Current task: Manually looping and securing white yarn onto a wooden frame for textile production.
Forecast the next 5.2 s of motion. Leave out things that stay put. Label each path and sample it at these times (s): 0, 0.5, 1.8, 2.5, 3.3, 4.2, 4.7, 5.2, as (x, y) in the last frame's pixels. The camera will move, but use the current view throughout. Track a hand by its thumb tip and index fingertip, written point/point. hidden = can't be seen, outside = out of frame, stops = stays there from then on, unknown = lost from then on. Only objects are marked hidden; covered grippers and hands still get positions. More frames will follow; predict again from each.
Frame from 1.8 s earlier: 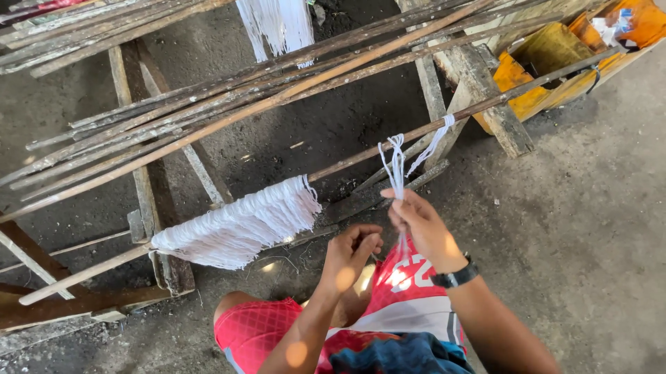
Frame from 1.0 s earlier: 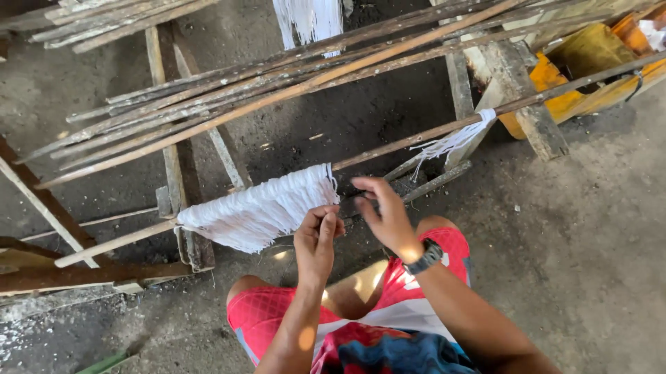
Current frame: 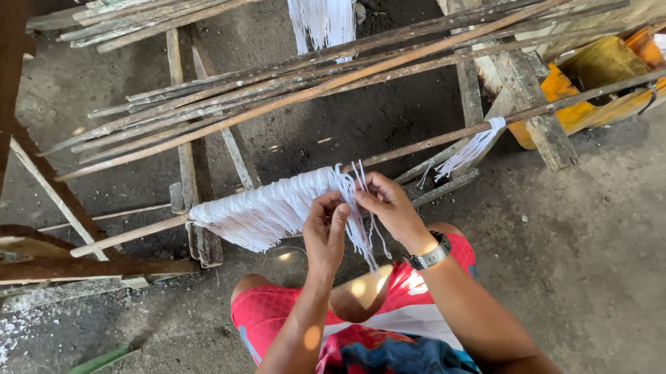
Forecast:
few white yarn strands: (364, 203) (365, 196) (397, 189) (405, 198) (393, 202) (387, 199) stops
left hand: (341, 203)/(340, 194) (343, 206)/(343, 206) (314, 212)/(319, 217) (373, 234)/(372, 228) (387, 229)/(384, 230) (377, 257)/(370, 257) (338, 215)/(348, 220) (379, 210)/(377, 203)
right hand: (355, 192)/(353, 191) (357, 200)/(358, 196) (395, 177)/(396, 181) (407, 212)/(405, 202) (387, 217)/(385, 213) (379, 208)/(380, 207) (393, 208)/(394, 206) (382, 222)/(385, 219)

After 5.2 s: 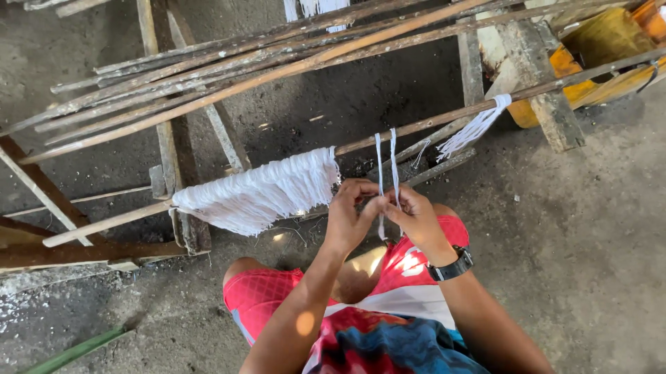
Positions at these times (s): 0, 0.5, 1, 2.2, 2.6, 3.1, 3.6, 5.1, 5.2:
few white yarn strands: (388, 182) (389, 176) (387, 176) (395, 173) (389, 178) (385, 182) (368, 159) (386, 160) (385, 160)
left hand: (378, 196)/(375, 188) (378, 194)/(379, 198) (376, 198)/(382, 192) (350, 198)/(355, 201) (387, 220)/(387, 232) (372, 251)/(369, 250) (336, 198)/(344, 191) (320, 181)/(327, 187) (323, 185)/(329, 191)
right hand: (381, 208)/(383, 204) (383, 185)/(383, 180) (383, 187)/(379, 183) (403, 174)/(396, 168) (409, 171)/(386, 174) (407, 171)/(383, 165) (339, 179)/(340, 169) (369, 167)/(367, 173) (364, 170)/(361, 172)

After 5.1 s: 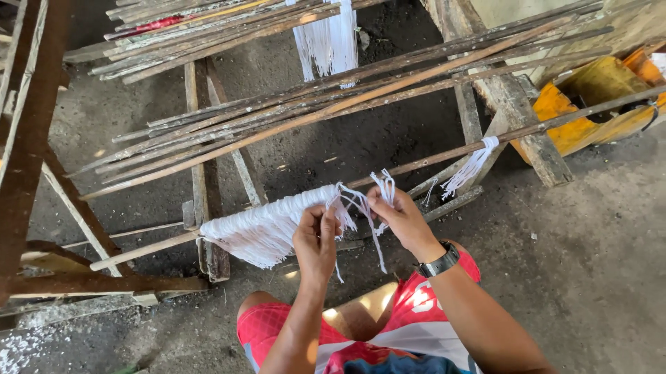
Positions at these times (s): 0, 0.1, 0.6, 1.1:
few white yarn strands: (385, 192) (384, 192) (382, 201) (379, 209)
loose white yarn strands: (364, 213) (369, 219) (357, 217) (351, 224)
left hand: (327, 211)/(333, 217) (329, 215)/(335, 220) (345, 231)/(327, 221) (348, 232)/(349, 235)
right hand: (370, 199)/(369, 204) (366, 201)/(363, 204) (357, 211)/(357, 209) (355, 226)/(353, 220)

